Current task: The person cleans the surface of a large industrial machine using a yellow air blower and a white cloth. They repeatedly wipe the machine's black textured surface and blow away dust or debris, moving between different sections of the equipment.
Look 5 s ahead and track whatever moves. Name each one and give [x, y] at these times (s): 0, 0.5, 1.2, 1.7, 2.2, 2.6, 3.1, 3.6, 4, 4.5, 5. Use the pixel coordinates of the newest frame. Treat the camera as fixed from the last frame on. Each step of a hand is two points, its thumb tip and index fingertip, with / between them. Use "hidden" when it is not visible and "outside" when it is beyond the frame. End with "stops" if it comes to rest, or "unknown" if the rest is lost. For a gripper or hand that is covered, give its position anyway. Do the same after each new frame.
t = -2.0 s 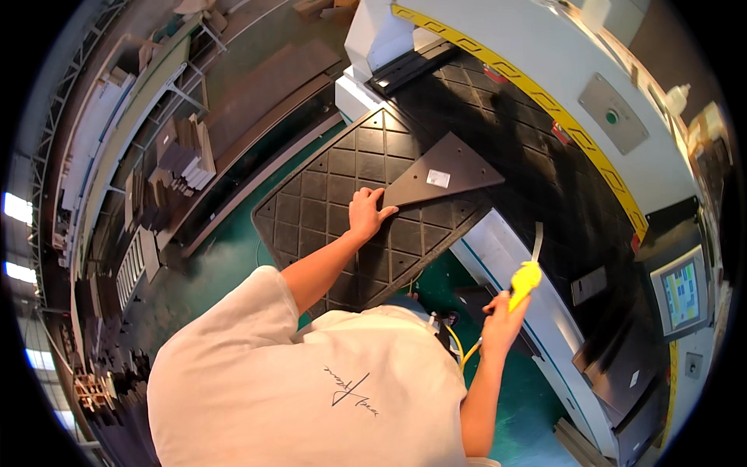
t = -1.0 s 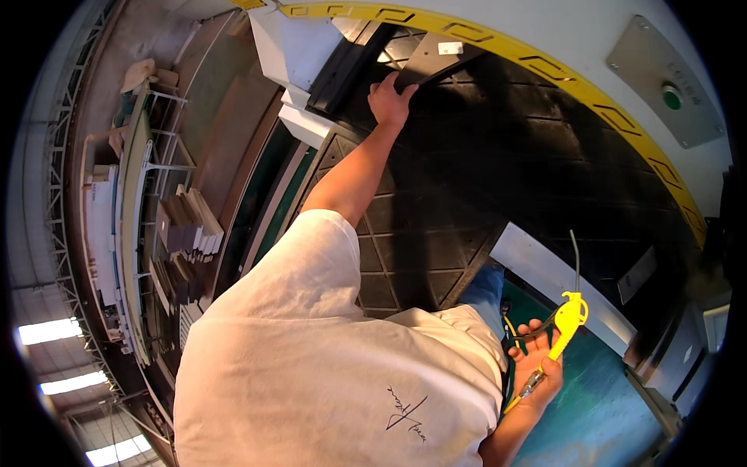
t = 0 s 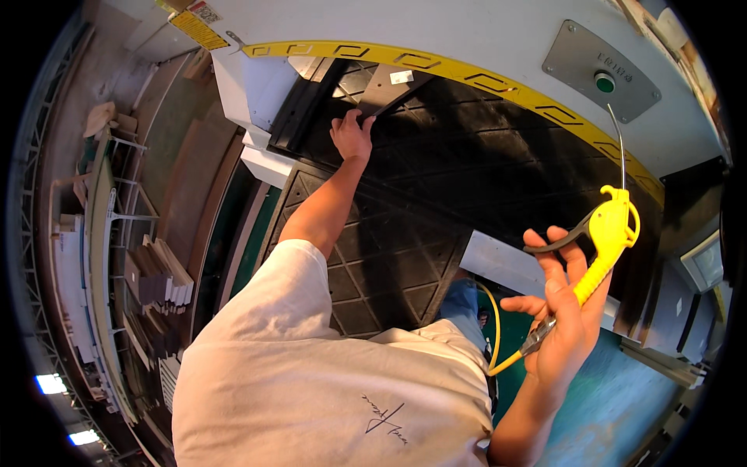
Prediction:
yellow air blow gun with hose: [609, 231] [604, 222] [525, 388] [541, 370] [552, 354] [541, 354] [537, 377] [524, 376] [544, 376] [531, 379] [540, 375]
left hand: [372, 118]/[360, 114] [373, 117]/[361, 113] [372, 121]/[358, 111] [469, 186]/[454, 161] stops
right hand: [560, 274]/[590, 225] [556, 272]/[580, 223] [524, 401]/[533, 382] [521, 388]/[525, 371] [550, 374]/[538, 346] [552, 370]/[526, 353] [545, 391]/[521, 373] [537, 390]/[514, 375] [549, 393]/[524, 384] [540, 395]/[516, 381] [543, 391]/[519, 396]

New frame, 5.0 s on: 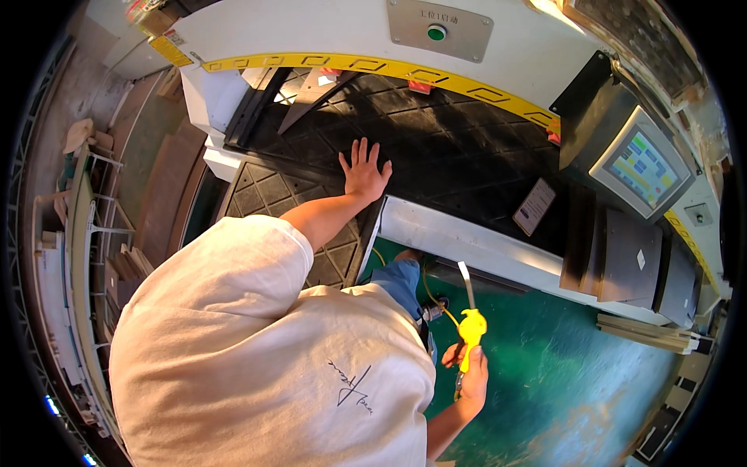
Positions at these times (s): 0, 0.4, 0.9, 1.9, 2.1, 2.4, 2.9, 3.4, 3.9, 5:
triangular brown panel with white label: [315, 92] [315, 92] [315, 92] [315, 92] [315, 92] [315, 92] [315, 92] [319, 89] [339, 99] [371, 146]
yellow air blow gun with hose: [473, 329] [457, 336] [494, 332] [495, 332] [474, 333] [472, 333] [462, 334] [439, 293] [390, 243] [435, 224]
right hand: [477, 344]/[455, 353] [471, 347]/[452, 358] [497, 347]/[471, 350] [493, 347]/[469, 339] [483, 345]/[457, 355] [483, 345]/[460, 335] [479, 344]/[454, 345] [451, 303]/[431, 321] [394, 256]/[393, 278] [435, 228]/[440, 248]

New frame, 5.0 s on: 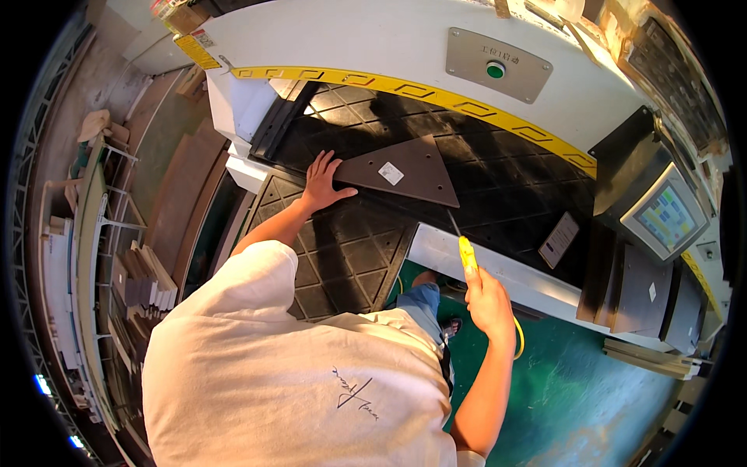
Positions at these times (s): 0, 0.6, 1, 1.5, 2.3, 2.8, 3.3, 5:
triangular brown panel with white label: [405, 170] [402, 154] [402, 130] [403, 120] [387, 100] [389, 98] [386, 98] [386, 107]
yellow air blow gun with hose: [468, 257] [468, 298] [476, 306] [476, 310] [477, 309] [462, 302] [475, 280] [462, 307]
left hand: [354, 191]/[339, 159] [353, 165]/[336, 140] [445, 177]/[403, 157] [455, 150]/[407, 137] [420, 139]/[389, 123] [412, 120]/[383, 105] [409, 123]/[384, 107] [400, 133]/[382, 117]
right hand: [469, 262]/[470, 279] [463, 313]/[453, 309] [465, 336]/[460, 310] [467, 341]/[462, 318] [470, 339]/[464, 318] [455, 333]/[452, 315] [460, 327]/[460, 291] [458, 334]/[455, 312]

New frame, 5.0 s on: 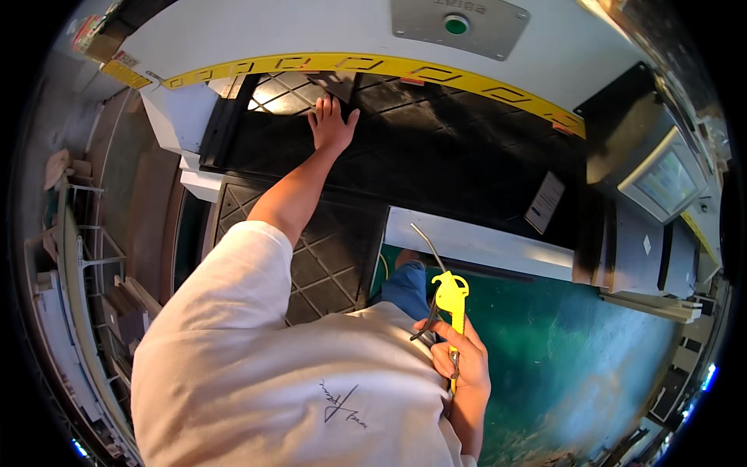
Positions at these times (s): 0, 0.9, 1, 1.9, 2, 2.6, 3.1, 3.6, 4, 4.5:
yellow air blow gun with hose: [451, 297] [481, 304] [477, 301] [472, 315] stops
left hand: [359, 110]/[336, 95] [387, 174]/[376, 149] stops
right hand: [451, 326]/[444, 302] [470, 333]/[467, 313] [472, 331]/[466, 307] [484, 329]/[461, 322] [480, 330]/[459, 323] [476, 332]/[458, 328] stops

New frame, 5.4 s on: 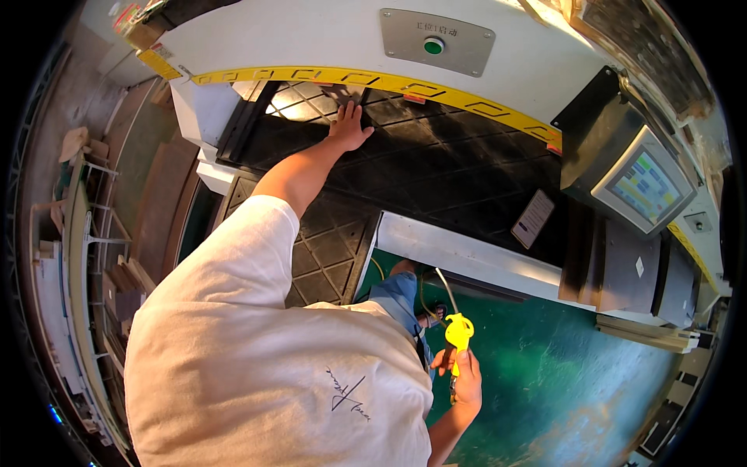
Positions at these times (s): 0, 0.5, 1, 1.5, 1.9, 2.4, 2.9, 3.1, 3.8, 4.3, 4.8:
triangular brown panel with white label: [344, 96] [346, 100] [362, 166] [375, 169] [381, 184] [377, 188] [488, 272] [561, 341] [609, 405] [689, 324] [691, 300]
yellow air blow gun with hose: [459, 334] [478, 348] [430, 275] [427, 248] [388, 218] [408, 244] [495, 396] [543, 432] [594, 440] [610, 423] [630, 401]
left hand: [373, 127]/[358, 105] [372, 142]/[357, 118] [386, 248]/[376, 210] [341, 178]/[333, 134] [333, 205]/[321, 174] [321, 233]/[317, 195] [398, 301]/[412, 257] [475, 340]/[506, 298] [600, 376]/[620, 366] [673, 334]/[680, 311] [687, 301]/[687, 294]
right hand: [470, 346]/[447, 353] [483, 363]/[459, 359] [425, 292]/[420, 292] [421, 262]/[416, 261] [382, 234]/[390, 231] [403, 266]/[406, 269] [495, 414]/[486, 404] [525, 433]/[527, 426] [595, 432]/[593, 422] [615, 412]/[612, 407] [635, 387]/[630, 385]

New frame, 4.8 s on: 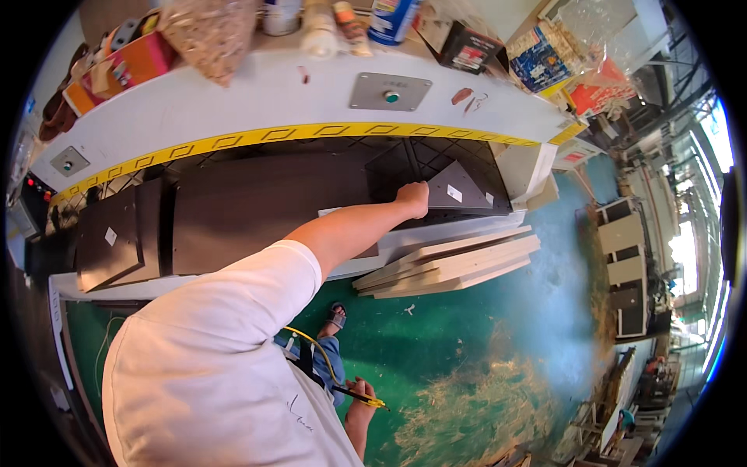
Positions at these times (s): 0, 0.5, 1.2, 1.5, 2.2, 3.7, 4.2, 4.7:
yellow air blow gun with hose: [370, 402] [446, 346] [511, 252] [478, 251] [238, 251] hidden hidden hidden
left hand: [420, 200]/[420, 189] [414, 222]/[414, 207] [309, 396]/[315, 379] [260, 375]/[263, 361] [161, 377]/[162, 367] [140, 450]/[140, 449] unknown
right hand: [361, 379]/[356, 376] [418, 346]/[415, 341] [499, 241]/[494, 244] [463, 247]/[462, 245] [232, 256]/[234, 260] unknown

